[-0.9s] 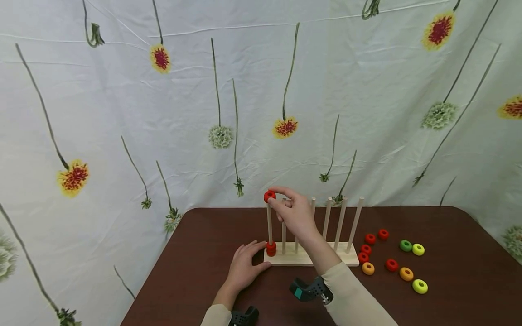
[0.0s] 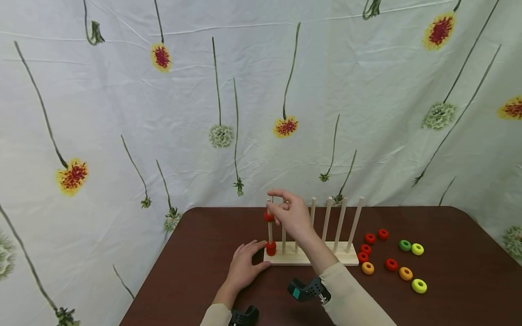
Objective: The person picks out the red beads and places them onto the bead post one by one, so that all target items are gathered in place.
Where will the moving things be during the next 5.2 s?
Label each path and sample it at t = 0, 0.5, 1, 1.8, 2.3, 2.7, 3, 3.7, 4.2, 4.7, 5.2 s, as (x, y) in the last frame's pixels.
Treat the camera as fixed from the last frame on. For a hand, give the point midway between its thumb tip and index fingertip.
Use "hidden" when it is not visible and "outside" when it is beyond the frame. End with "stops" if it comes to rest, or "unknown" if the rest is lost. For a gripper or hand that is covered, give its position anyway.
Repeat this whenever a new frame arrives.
red bead: (268, 216) (271, 242) stops
right hand: (256, 198) (255, 199) (262, 196) (292, 210) (309, 217) (325, 216) (344, 211) (370, 212) (375, 219) (375, 226) (375, 229)

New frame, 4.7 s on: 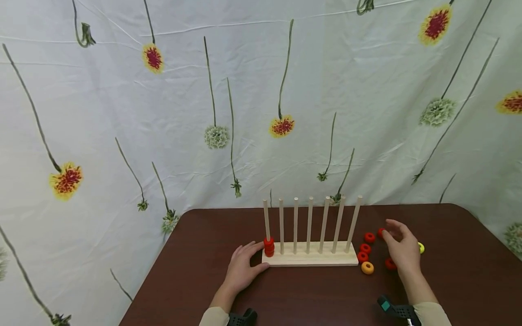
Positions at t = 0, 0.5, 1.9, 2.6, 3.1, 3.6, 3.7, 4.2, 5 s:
red bead: (381, 233) (381, 233) (381, 238) (378, 239) (380, 236) (382, 226) (383, 225) (377, 218) (371, 213)
right hand: (374, 225) (374, 228) (369, 236) (367, 237) (367, 233) (370, 224) (370, 222) (364, 215) (357, 212)

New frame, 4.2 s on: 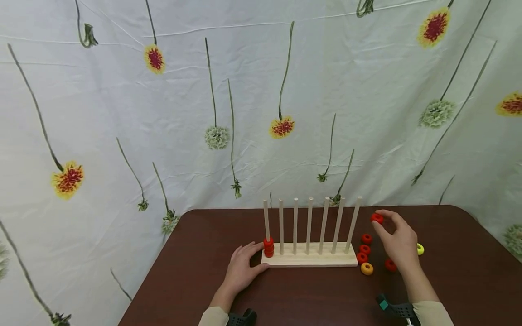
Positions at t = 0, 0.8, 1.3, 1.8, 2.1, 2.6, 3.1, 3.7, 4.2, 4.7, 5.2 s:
red bead: (377, 218) (370, 213) (357, 214) (339, 213) (325, 213) (308, 209) (290, 205) (275, 200) (268, 197) (266, 198) (265, 202)
right hand: (364, 216) (356, 213) (343, 214) (326, 213) (313, 213) (296, 208) (279, 206) (264, 199) (256, 197) (254, 197) (252, 201)

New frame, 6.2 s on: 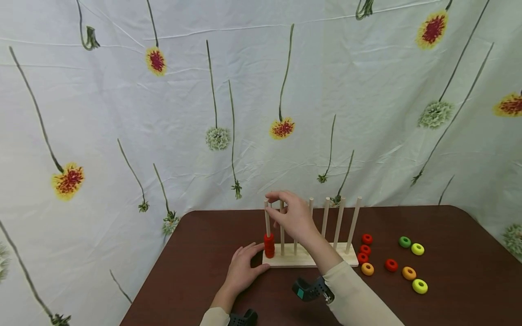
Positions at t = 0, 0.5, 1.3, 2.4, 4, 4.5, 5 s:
right hand: (255, 203) (258, 203) (274, 210) (353, 212) (361, 234) (359, 235) (357, 238)

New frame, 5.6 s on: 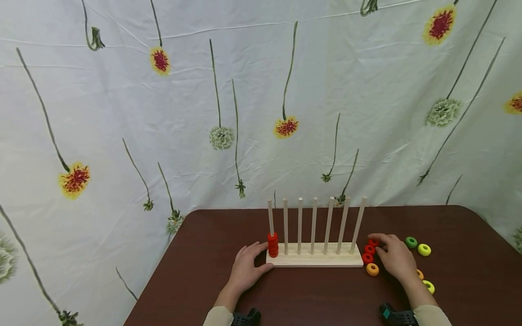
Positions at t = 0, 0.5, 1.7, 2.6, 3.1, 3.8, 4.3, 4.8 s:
red bead: (374, 242) (376, 242) (377, 231) (373, 220) (371, 217) (351, 219) (324, 223) (302, 220)
right hand: (362, 243) (364, 242) (363, 230) (360, 219) (357, 216) (337, 219) (313, 224) (289, 220)

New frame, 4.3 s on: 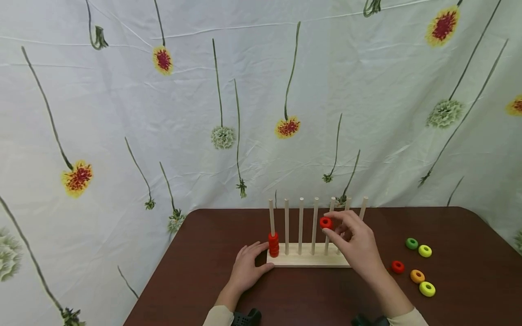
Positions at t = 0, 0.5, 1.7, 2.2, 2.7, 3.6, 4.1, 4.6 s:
red bead: (325, 223) (303, 220) (275, 201) (271, 198) (271, 200) (273, 232) stops
right hand: (314, 224) (290, 220) (263, 199) (259, 196) (257, 199) (260, 202) (262, 206) (271, 213)

